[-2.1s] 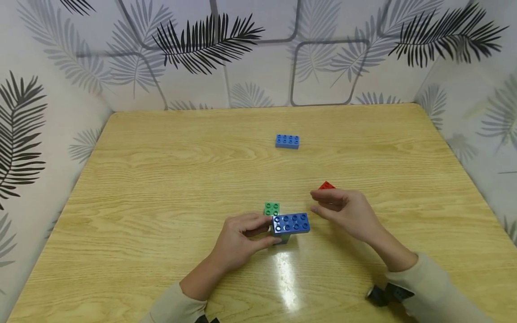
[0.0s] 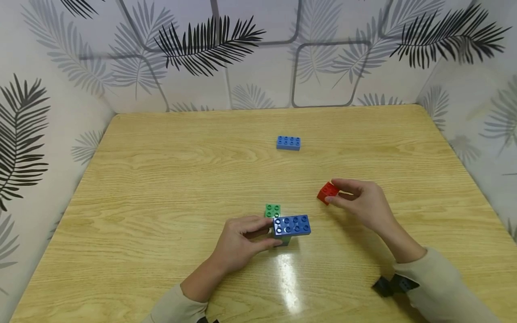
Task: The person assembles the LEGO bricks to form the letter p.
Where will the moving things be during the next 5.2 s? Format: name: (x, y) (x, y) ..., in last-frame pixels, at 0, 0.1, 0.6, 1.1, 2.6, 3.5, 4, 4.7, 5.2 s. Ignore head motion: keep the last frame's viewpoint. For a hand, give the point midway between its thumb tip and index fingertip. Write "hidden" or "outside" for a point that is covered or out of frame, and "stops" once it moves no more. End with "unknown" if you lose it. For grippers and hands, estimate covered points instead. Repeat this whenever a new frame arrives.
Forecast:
red square brick: (327, 193) (327, 193) (326, 193) (326, 194) (323, 192) (318, 194) (314, 193) (308, 197) (298, 206)
right hand: (325, 189) (324, 189) (323, 190) (323, 191) (320, 189) (316, 190) (313, 190) (306, 194) (296, 202)

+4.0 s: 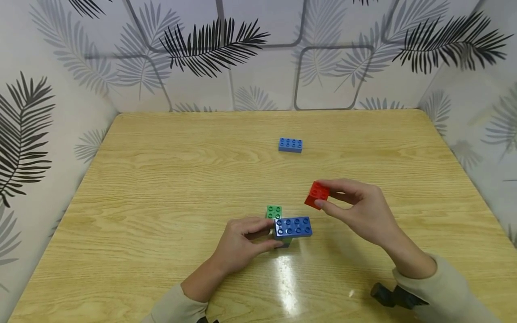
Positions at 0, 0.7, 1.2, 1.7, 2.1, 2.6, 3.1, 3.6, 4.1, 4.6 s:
red square brick: (317, 195) (311, 199) (301, 207) (291, 217) (289, 218) (287, 221) stops
right hand: (315, 192) (309, 196) (298, 203) (288, 214) (285, 214) (284, 218) (282, 219) (283, 221) (282, 219) (291, 208)

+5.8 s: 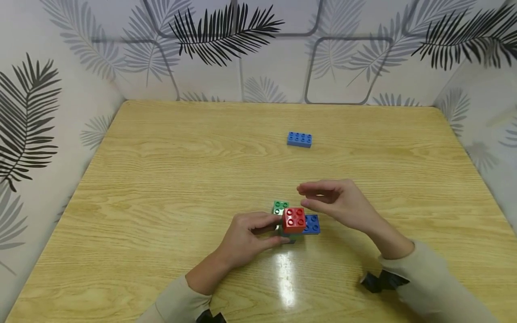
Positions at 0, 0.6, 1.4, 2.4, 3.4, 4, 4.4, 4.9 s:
green square brick: (280, 207) (280, 207) (280, 207) (283, 204) (296, 196) (305, 190) (313, 193) (316, 200)
right hand: (300, 194) (295, 198) (287, 208) (289, 203) (297, 194) (306, 187) (313, 190) (318, 195)

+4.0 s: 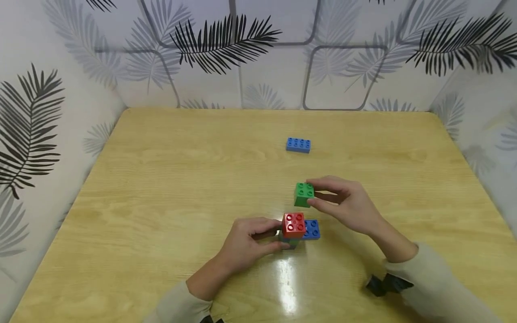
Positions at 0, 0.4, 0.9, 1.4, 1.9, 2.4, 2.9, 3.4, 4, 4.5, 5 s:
green square brick: (304, 194) (311, 197) (315, 203) (318, 212) (320, 218) (321, 221) stops
right hand: (305, 191) (312, 193) (317, 199) (319, 207) (321, 213) (321, 216) (320, 220) (321, 220) (320, 221) (317, 222) (314, 219)

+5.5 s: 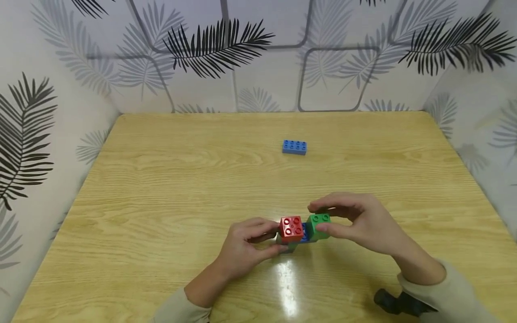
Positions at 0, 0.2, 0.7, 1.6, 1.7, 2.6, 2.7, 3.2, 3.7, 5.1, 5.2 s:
right hand: (312, 213) (315, 202) (316, 194) (311, 191) (310, 191) (305, 181) (305, 179) (305, 173) (302, 167) (304, 153) (303, 152)

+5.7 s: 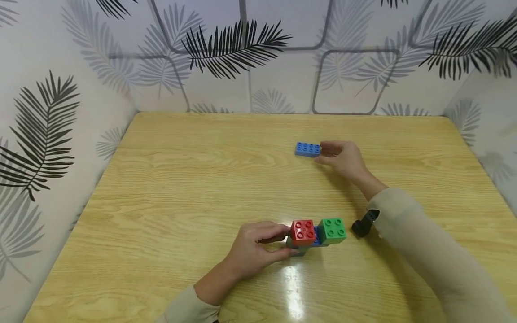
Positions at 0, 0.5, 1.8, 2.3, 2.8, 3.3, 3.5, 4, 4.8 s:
light blue rectangular brick: (308, 150) (308, 149) (314, 154) (314, 157) (314, 162) (315, 164) (313, 168) (314, 172) (317, 183)
right hand: (315, 152) (313, 151) (318, 156) (318, 159) (318, 163) (320, 166) (319, 168) (319, 172) (325, 182)

